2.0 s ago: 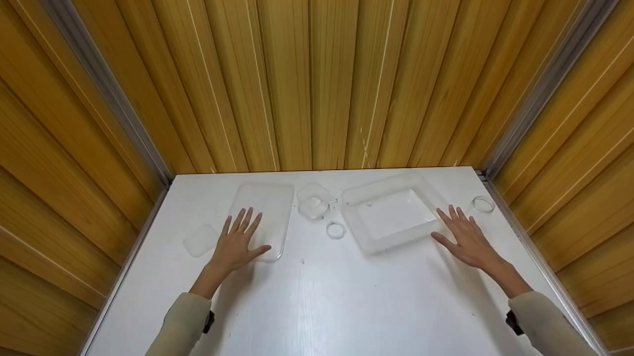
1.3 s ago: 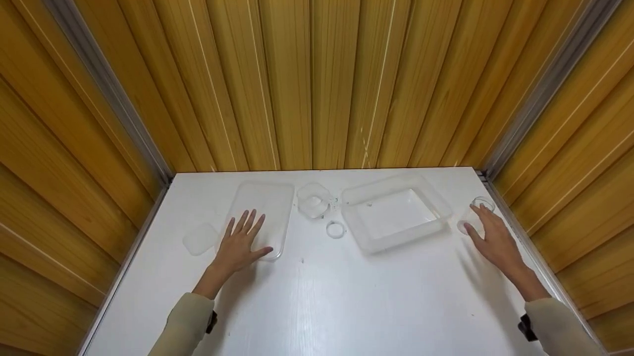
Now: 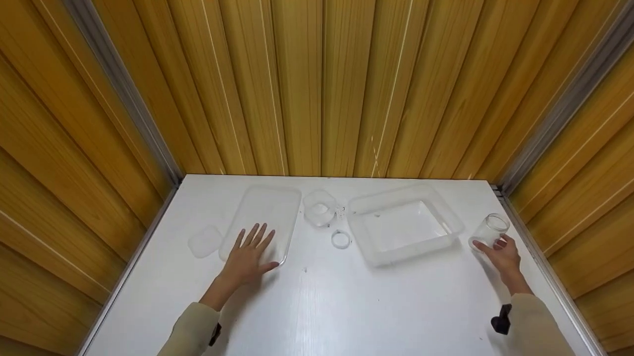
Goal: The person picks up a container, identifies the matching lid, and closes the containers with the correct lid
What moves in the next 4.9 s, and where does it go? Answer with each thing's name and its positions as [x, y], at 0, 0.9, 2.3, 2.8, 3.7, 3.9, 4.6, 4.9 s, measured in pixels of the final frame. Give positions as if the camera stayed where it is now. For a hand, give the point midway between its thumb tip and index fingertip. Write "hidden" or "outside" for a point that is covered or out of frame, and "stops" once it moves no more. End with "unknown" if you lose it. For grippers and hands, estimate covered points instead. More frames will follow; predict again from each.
clear plastic jar: [489, 231] [494, 245] [380, 270] [372, 267] [368, 264] [365, 263] stops
left hand: [280, 251] [280, 255] [285, 260] [285, 260] [304, 251] [321, 246] [344, 242] [345, 242]
right hand: [495, 242] [493, 255] [384, 277] [375, 275] [370, 273] [367, 273] stops

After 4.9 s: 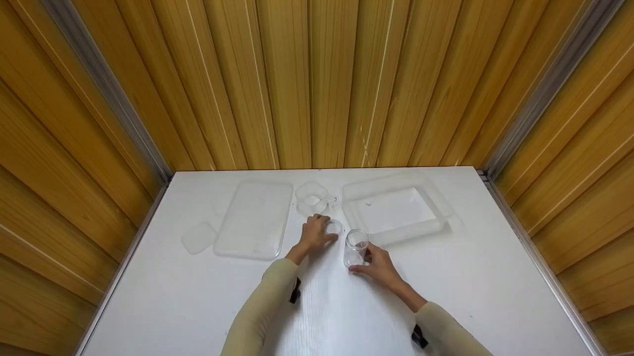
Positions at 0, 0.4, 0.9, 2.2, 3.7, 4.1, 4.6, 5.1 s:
small round clear lid: [334, 228] [330, 228] [326, 230] [346, 236] stops
left hand: [339, 231] [335, 230] [334, 234] [354, 238] stops

